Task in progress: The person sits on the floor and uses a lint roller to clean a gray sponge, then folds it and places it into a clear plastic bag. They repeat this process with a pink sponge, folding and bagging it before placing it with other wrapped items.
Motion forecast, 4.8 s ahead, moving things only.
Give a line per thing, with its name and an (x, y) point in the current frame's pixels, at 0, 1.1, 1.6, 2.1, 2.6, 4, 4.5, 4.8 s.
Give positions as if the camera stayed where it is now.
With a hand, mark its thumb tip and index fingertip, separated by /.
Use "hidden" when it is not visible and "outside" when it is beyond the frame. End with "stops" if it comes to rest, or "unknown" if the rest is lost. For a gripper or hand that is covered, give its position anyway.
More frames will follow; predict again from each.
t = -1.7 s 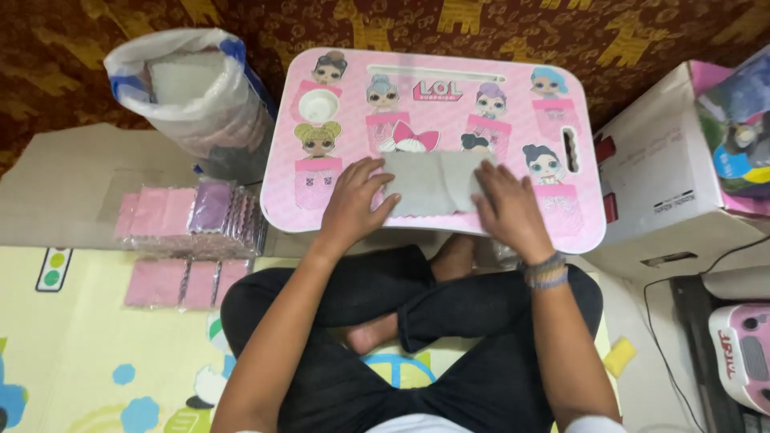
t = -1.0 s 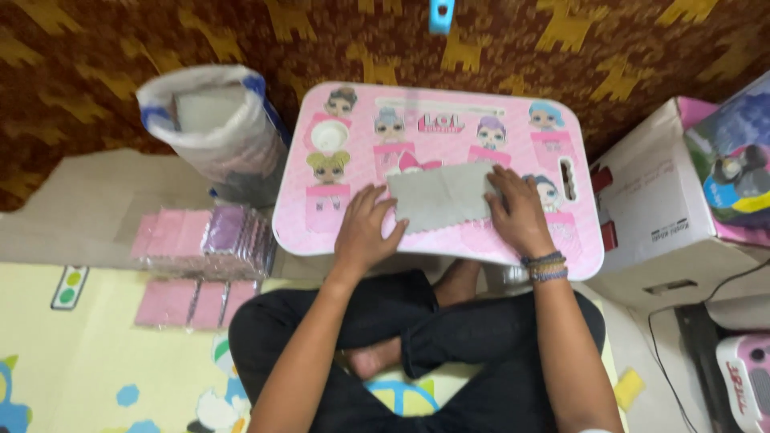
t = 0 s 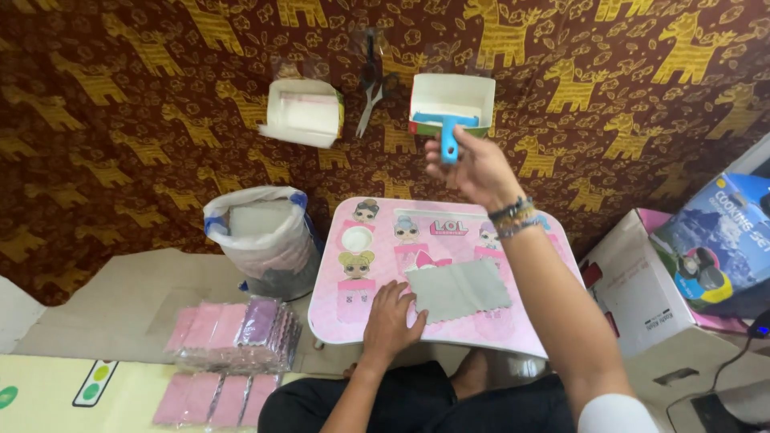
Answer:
blue-handled lint roller: (448, 127) (490, 281) (479, 263) (463, 280) (477, 307) (420, 291) (434, 312) (449, 310)
left hand: (423, 312)/(414, 296) (424, 311)/(414, 296) (423, 311)/(412, 294) (414, 301)/(407, 289) (405, 298)/(400, 287) (375, 286)/(353, 272) (372, 287)/(354, 273) (378, 290)/(358, 271)
right hand: (455, 127)/(436, 135) (501, 304)/(505, 290) (486, 283)/(491, 266) (474, 302)/(475, 282) (493, 335)/(492, 312) (435, 317)/(434, 296) (456, 343)/(452, 321) (469, 333)/(468, 312)

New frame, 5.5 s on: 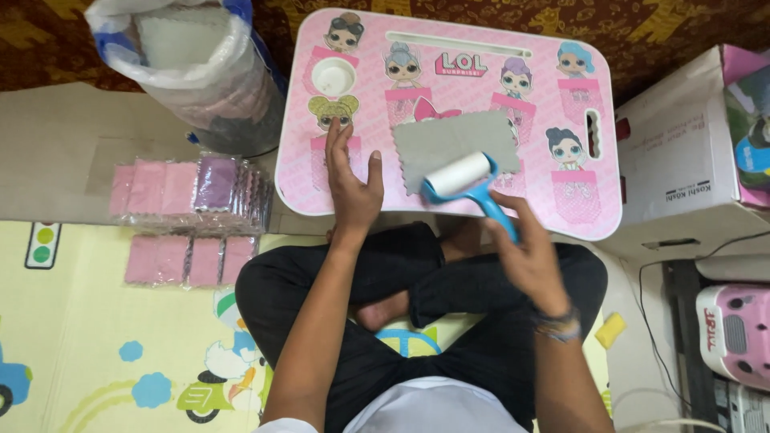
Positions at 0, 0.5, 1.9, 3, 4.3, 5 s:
gray and pink zigzag-edged cloth: (455, 147) (455, 147) (451, 144) (446, 146) (427, 157) (430, 146)
blue-handled lint roller: (468, 188) (467, 128) (509, 170) (521, 178) (452, 134) (473, 182)
left hand: (374, 153)/(350, 126) (379, 154)/(359, 129) (414, 186)/(397, 138) (414, 184)/(396, 140) (391, 185)/(397, 138) (386, 185)/(394, 137)
right hand: (487, 219)/(490, 190) (481, 154)/(486, 132) (528, 202)/(532, 180) (538, 212)/(542, 186) (464, 159)/(469, 137) (492, 214)/(493, 185)

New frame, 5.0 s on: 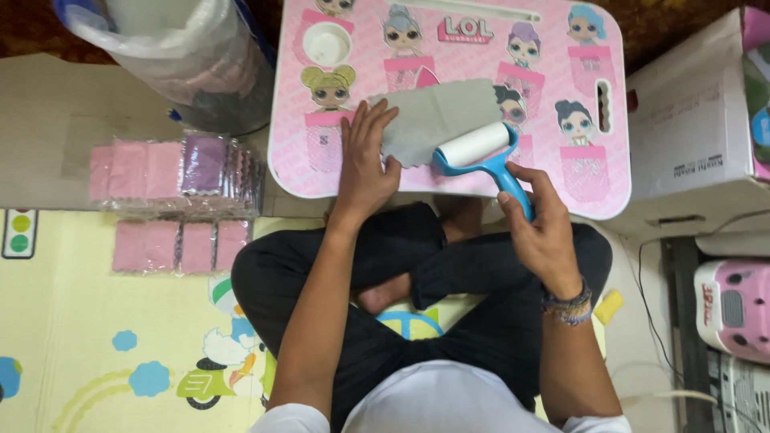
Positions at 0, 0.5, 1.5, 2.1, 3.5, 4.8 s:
blue-handled lint roller: (484, 159) (430, 102) (408, 106) (411, 150) (446, 132) (504, 121)
left hand: (388, 164)/(397, 111) (384, 157)/(384, 104) (357, 123)/(341, 97) (319, 123)/(315, 98) (379, 145)/(358, 100) (378, 141)/(363, 99)
right hand: (504, 193)/(505, 162) (449, 133)/(450, 106) (424, 137)/(424, 112) (431, 184)/(431, 154) (462, 169)/(465, 142) (519, 155)/(525, 131)

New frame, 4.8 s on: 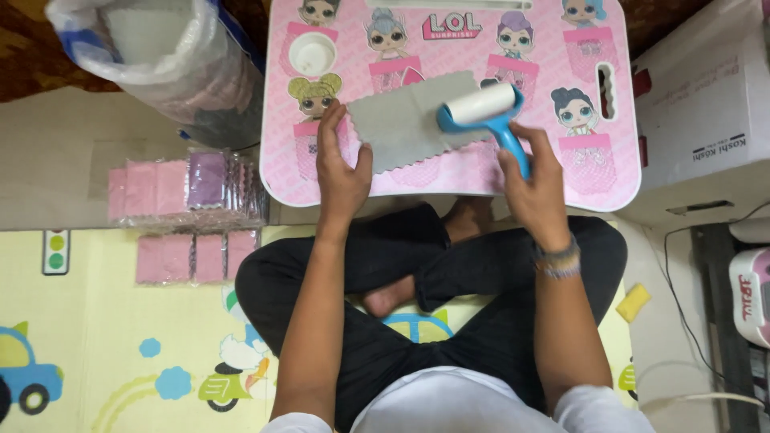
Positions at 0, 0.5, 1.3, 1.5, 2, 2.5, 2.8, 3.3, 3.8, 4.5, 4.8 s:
gray and pink zigzag-edged cloth: (415, 120) (411, 127) (416, 121) (419, 125) (419, 125) (411, 127) (454, 136) (444, 156) (424, 144) (417, 143) (418, 143)
blue-handled lint roller: (487, 118) (466, 74) hidden outside outside hidden hidden hidden hidden hidden hidden
left hand: (363, 147)/(343, 107) (368, 149)/(355, 114) (369, 151)/(361, 117) (369, 153)/(361, 119) (369, 152)/(361, 119) (374, 151)/(365, 121) (445, 183)/(423, 141) (467, 196)/(474, 182) (413, 162)/(381, 132) (403, 162)/(395, 157) (402, 163)/(392, 155)
right hand: (505, 151)/(510, 126) (477, 96)/(479, 84) outside outside outside (456, 113)/(444, 87) (492, 163)/(493, 138) (500, 221)/(522, 145) (456, 123)/(457, 99) (442, 135)/(441, 119) (441, 135)/(441, 117)

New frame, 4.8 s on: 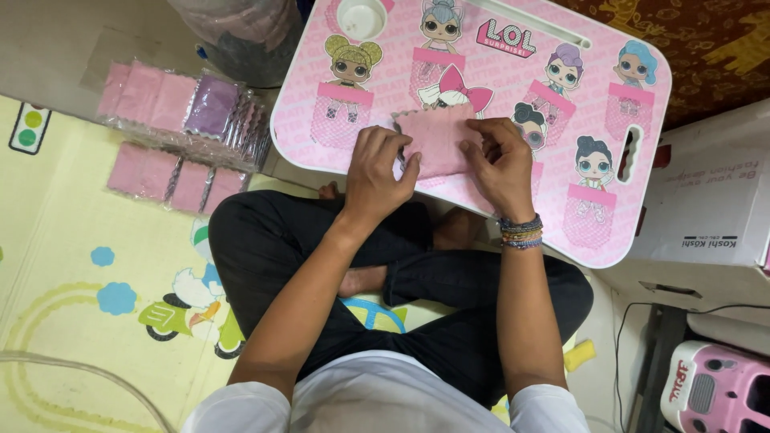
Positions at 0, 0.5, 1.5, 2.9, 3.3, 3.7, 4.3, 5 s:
gray and pink zigzag-edged cloth: (438, 141) (438, 140) (435, 130) (458, 124) (457, 131) (457, 131) (457, 131) (450, 137)
blue-handled lint roller: hidden hidden hidden outside outside outside (557, 101) (479, 142)
left hand: (416, 155)/(409, 144) (411, 152)/(408, 145) (421, 155)/(398, 111) (422, 168)/(417, 154) stops
right hand: (463, 141)/(469, 124) (464, 141)/(468, 122) (461, 119)/(469, 96) (475, 150)/(486, 125) (563, 81)/(551, 76) outside (553, 146)/(540, 132) (473, 163)/(466, 166)

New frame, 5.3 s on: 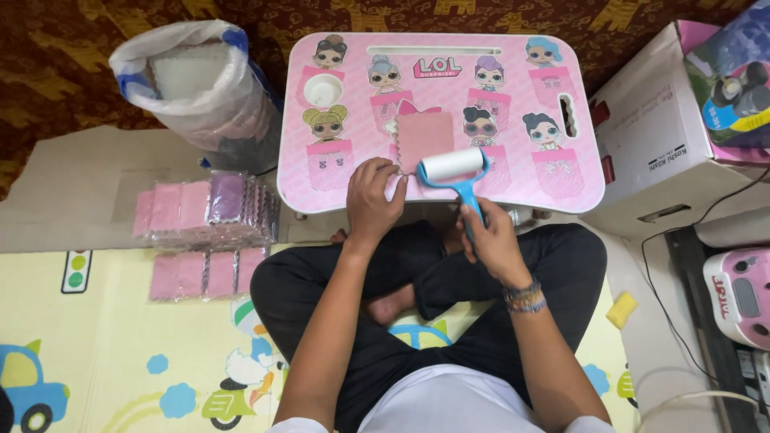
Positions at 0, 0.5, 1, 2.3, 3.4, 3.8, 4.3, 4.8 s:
blue-handled lint roller: (457, 178) (441, 146) (447, 149) (449, 160) (465, 172) (445, 124) (444, 128) (465, 179)
left hand: (404, 177)/(398, 169) (400, 171)/(388, 154) (395, 168)/(387, 152) (408, 181)/(401, 173) (402, 168)/(372, 143) (411, 173)/(377, 147) stops
right hand: (465, 206)/(456, 205) (450, 170)/(449, 148) (455, 178)/(451, 156) (465, 186)/(463, 165) (487, 199)/(480, 179) (452, 146)/(452, 129) (451, 154)/(451, 136) (477, 208)/(475, 187)

